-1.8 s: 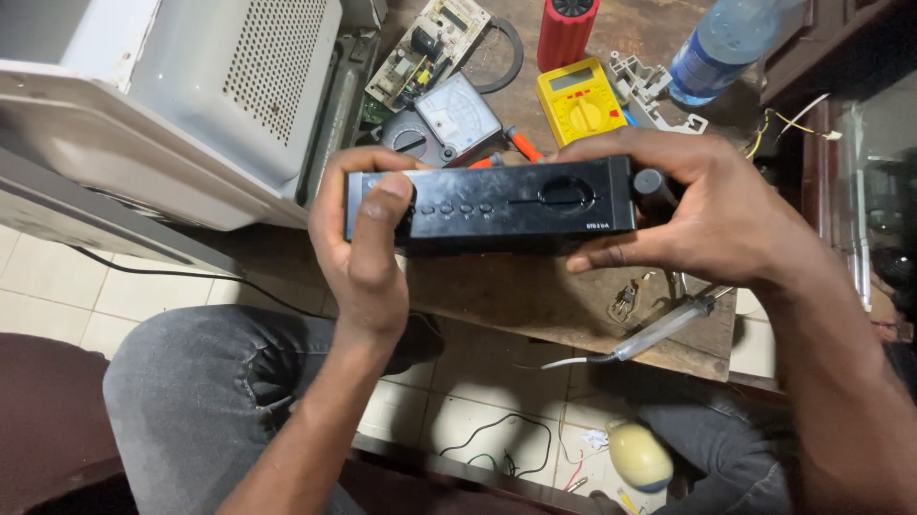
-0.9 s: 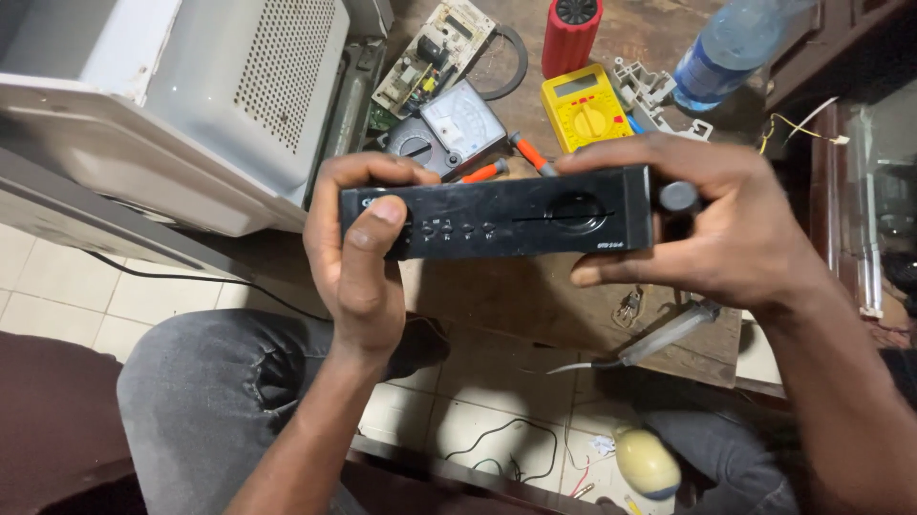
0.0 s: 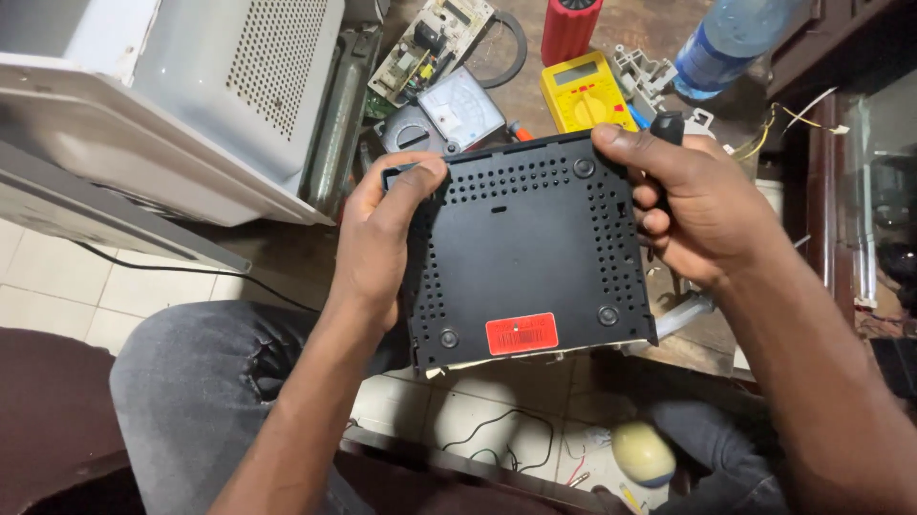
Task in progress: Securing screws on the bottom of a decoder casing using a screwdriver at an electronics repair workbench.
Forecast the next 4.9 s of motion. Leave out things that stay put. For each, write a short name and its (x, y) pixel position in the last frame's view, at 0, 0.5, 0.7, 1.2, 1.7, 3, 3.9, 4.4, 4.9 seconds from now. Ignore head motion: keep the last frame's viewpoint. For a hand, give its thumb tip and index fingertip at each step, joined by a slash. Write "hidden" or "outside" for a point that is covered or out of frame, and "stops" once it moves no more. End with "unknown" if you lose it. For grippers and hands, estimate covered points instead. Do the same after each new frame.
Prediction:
black decoder box: (523, 255) (513, 254) (511, 254) (526, 221) (542, 200) (517, 215) (513, 226) (512, 231) (523, 245)
black-handled screwdriver: (663, 143) (648, 144) (645, 146) (666, 132) (660, 231) (659, 188) (649, 195) (642, 172) (641, 163)
left hand: (434, 167)/(441, 168) (424, 159)/(434, 167) (424, 160)/(434, 170) (457, 182)/(415, 139) (431, 177)/(445, 141) (419, 176)/(429, 142) (416, 180)/(433, 151) (421, 184)/(432, 157) (412, 178)/(430, 148)
right hand: (600, 131)/(626, 171) (592, 129)/(619, 176) (591, 131)/(607, 172) (621, 113)/(606, 126) (644, 101)/(645, 115) (608, 141)/(605, 159) (600, 157)/(610, 181) (587, 170)/(610, 201) (589, 168)/(618, 196)

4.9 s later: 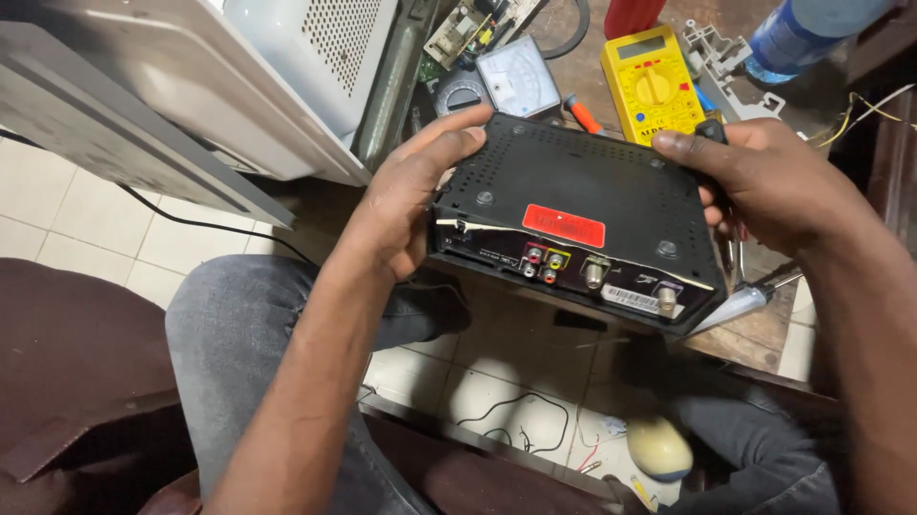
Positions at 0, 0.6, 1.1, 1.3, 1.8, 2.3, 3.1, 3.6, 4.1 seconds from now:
black decoder box: (580, 217) (592, 221) (598, 216) (602, 220) (603, 220) (600, 223) (591, 225) (576, 229) (576, 229)
black-handled screwdriver: (714, 140) (700, 142) (694, 147) (691, 150) (691, 149) (692, 150) (690, 149) (700, 150) (710, 150)
left hand: (480, 138)/(496, 111) (481, 138)/(498, 128) (486, 136)/(492, 152) (486, 137)/(491, 155) (489, 137)/(490, 159) (490, 137)/(489, 160) (486, 143)/(500, 135) (488, 162)/(507, 128) (506, 165)/(508, 119)
right hand: (656, 143)/(682, 175) (649, 155)/(656, 168) (640, 162)/(652, 183) (636, 163)/(660, 187) (640, 166)/(662, 190) (638, 168)/(650, 190) (640, 166)/(650, 185) (648, 162)/(658, 176) (657, 163)/(657, 166)

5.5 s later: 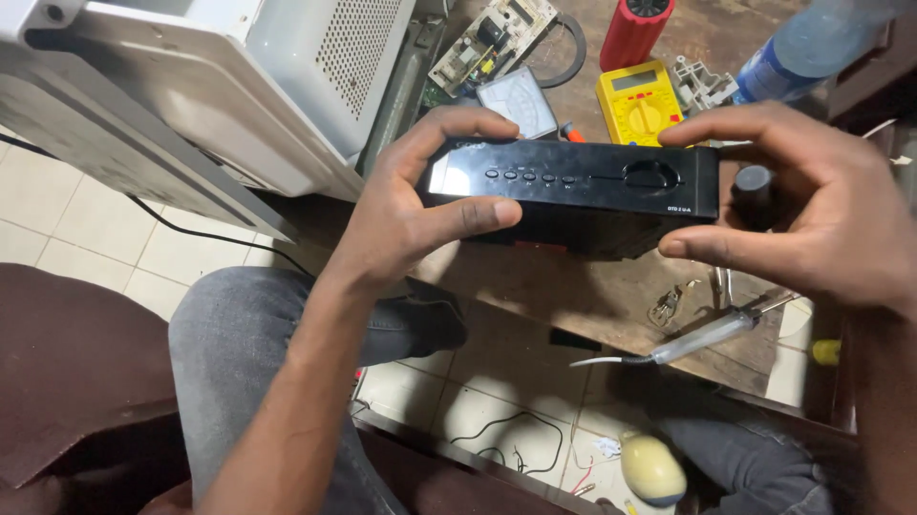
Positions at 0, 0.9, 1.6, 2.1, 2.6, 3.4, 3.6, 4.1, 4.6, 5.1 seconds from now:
black decoder box: (570, 196) (565, 200) (577, 196) (572, 196) (550, 195) (554, 274) (548, 276) (544, 271) (528, 206) (528, 213)
black-handled screwdriver: (751, 197) (731, 187) (732, 184) (733, 180) (720, 198) (733, 202) (732, 200) (713, 197) (672, 220) (670, 251)
glossy black decoder faceplate: (570, 179) (564, 187) (576, 180) (575, 169) (555, 150) hidden hidden hidden hidden hidden
left hand: (514, 210)/(509, 140) (507, 235)/(494, 155) (511, 213)/(500, 146) (518, 197)/(493, 120) (495, 158)/(444, 67) (480, 126)/(512, 159) (484, 129)/(511, 173) (489, 132)/(510, 181) (438, 107)/(413, 139) (439, 116)/(421, 123)
right hand: (666, 249)/(673, 143) (656, 248)/(654, 153) (658, 246)/(658, 157) (654, 238)/(657, 156) (627, 234)/(651, 142) (663, 227)/(660, 223) (662, 230)/(651, 213) (655, 227)/(648, 208) (639, 273)/(612, 181) (630, 319)/(620, 191)

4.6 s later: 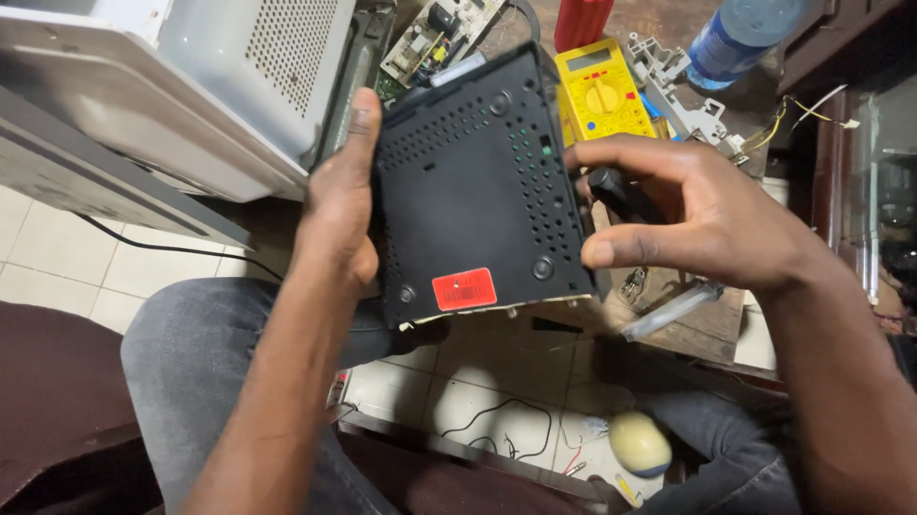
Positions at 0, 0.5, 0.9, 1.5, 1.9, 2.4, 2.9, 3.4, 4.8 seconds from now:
black decoder box: (480, 193) (483, 200) (482, 202) (492, 207) (487, 206) (486, 207) (486, 206) (488, 214) (499, 229)
black-handled screwdriver: (622, 197) (626, 228) (614, 218) (616, 218) (615, 219) (604, 221) (611, 217) (615, 203) (627, 183)
left hand: (373, 96)/(363, 132) (376, 105)/(369, 115) (379, 103)/(369, 115) (388, 111)/(389, 134) (391, 105)/(373, 142) (393, 106)/(403, 134) (394, 107)/(391, 142) (403, 110)/(395, 159) (435, 117)/(428, 146)
right hand: (592, 253)/(563, 162) (590, 299)/(575, 172) (605, 290)/(572, 174) (599, 295)/(579, 175) (596, 297)/(571, 201) (569, 293)/(581, 181) (591, 289)/(578, 179) (575, 252)/(574, 195) (603, 249)/(583, 214)

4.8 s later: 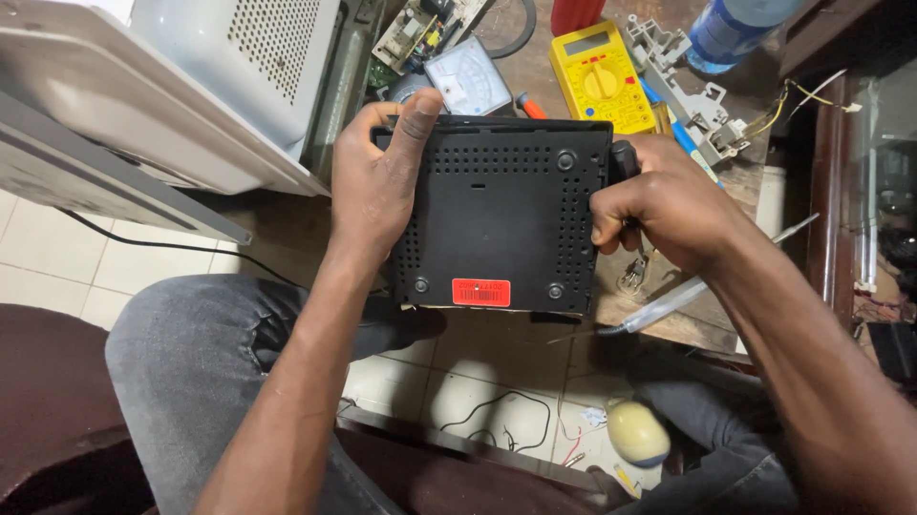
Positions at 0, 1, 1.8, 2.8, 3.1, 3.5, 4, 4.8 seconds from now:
black decoder box: (494, 217) (498, 242) (497, 241) (493, 244) (500, 246) (517, 249) (517, 231) (501, 206)
black-handled screwdriver: (626, 169) (636, 164) (632, 167) (630, 170) (658, 194) (689, 140) (631, 152) (659, 210)
glossy black decoder faceplate: (499, 122) (511, 147) (511, 147) (513, 140) (519, 138) (564, 174) hidden hidden
left hand: (426, 100)/(420, 132) (447, 112)/(438, 127) (416, 127)/(424, 129) (429, 115)/(438, 127) (445, 116)/(448, 116) (467, 136)/(463, 112) (410, 134)/(417, 118) (383, 126)/(424, 129)
right hand: (601, 236)/(581, 201) (616, 224)/(592, 178) (611, 225)/(592, 186) (610, 235)/(609, 212) (595, 216)/(568, 163) (600, 166)/(596, 164) (606, 174)/(582, 175) (572, 191)/(585, 187)

